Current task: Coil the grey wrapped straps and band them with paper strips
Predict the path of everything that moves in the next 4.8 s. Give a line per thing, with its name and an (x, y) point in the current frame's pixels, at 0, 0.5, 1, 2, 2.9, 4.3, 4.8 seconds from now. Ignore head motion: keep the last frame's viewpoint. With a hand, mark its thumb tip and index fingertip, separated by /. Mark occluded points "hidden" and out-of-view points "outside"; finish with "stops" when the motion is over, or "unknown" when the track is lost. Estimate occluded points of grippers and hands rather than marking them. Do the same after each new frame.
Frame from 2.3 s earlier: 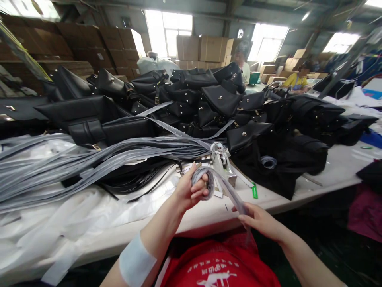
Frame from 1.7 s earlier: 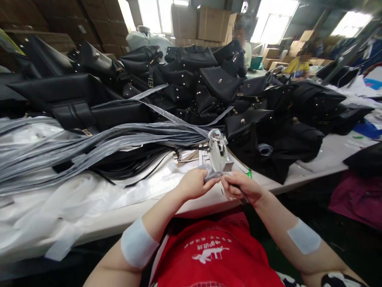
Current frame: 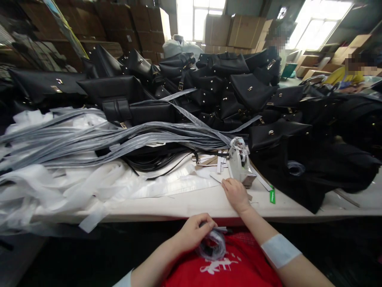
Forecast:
grey wrapped strap: (212, 244) (214, 240) (214, 239) (213, 239) (214, 241) (219, 242) (213, 226)
white paper strip: (217, 179) (217, 192) (217, 192) (220, 229) (221, 231) (221, 226) (218, 214)
left hand: (215, 223)/(215, 230) (217, 220)/(215, 228) (216, 219)/(216, 227) (217, 215)/(220, 226) (219, 220)/(218, 231) (224, 235)/(219, 224) (222, 216)/(218, 210)
right hand: (223, 184)/(222, 183) (225, 195)/(224, 196) (225, 195)/(225, 196) (229, 230)/(227, 234) (223, 224)/(229, 228) (221, 230)/(221, 231) (230, 229)/(217, 215)

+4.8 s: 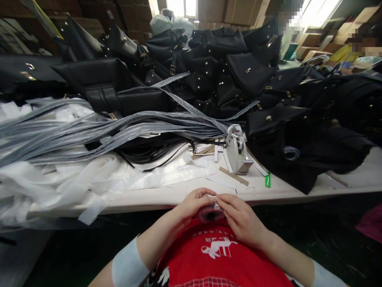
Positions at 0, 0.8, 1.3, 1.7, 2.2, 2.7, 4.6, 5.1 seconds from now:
grey wrapped strap: (211, 212) (217, 192) (217, 181) (214, 181) (210, 180) (227, 175) (290, 143) (290, 143)
white paper strip: (215, 201) (219, 193) (219, 182) (218, 180) (217, 185) (232, 172) hidden hidden
left hand: (219, 202)/(216, 196) (221, 195)/(216, 184) (224, 184)/(218, 175) (220, 183)/(217, 174) (216, 181)/(216, 178) (220, 185)/(222, 177) unknown
right hand: (227, 213)/(214, 201) (248, 157)/(247, 160) (244, 177)/(243, 182) (222, 183)/(223, 191) (216, 187)/(214, 192) (232, 182)/(231, 175) (221, 162)/(219, 168) unknown

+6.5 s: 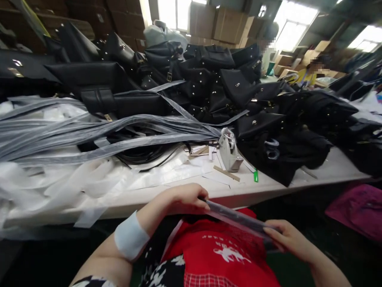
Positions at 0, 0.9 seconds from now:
grey wrapped strap: (236, 218) (249, 216)
left hand: (208, 212)/(206, 209) (237, 213)/(239, 201)
right hand: (261, 228)/(266, 241) (257, 214)/(259, 230)

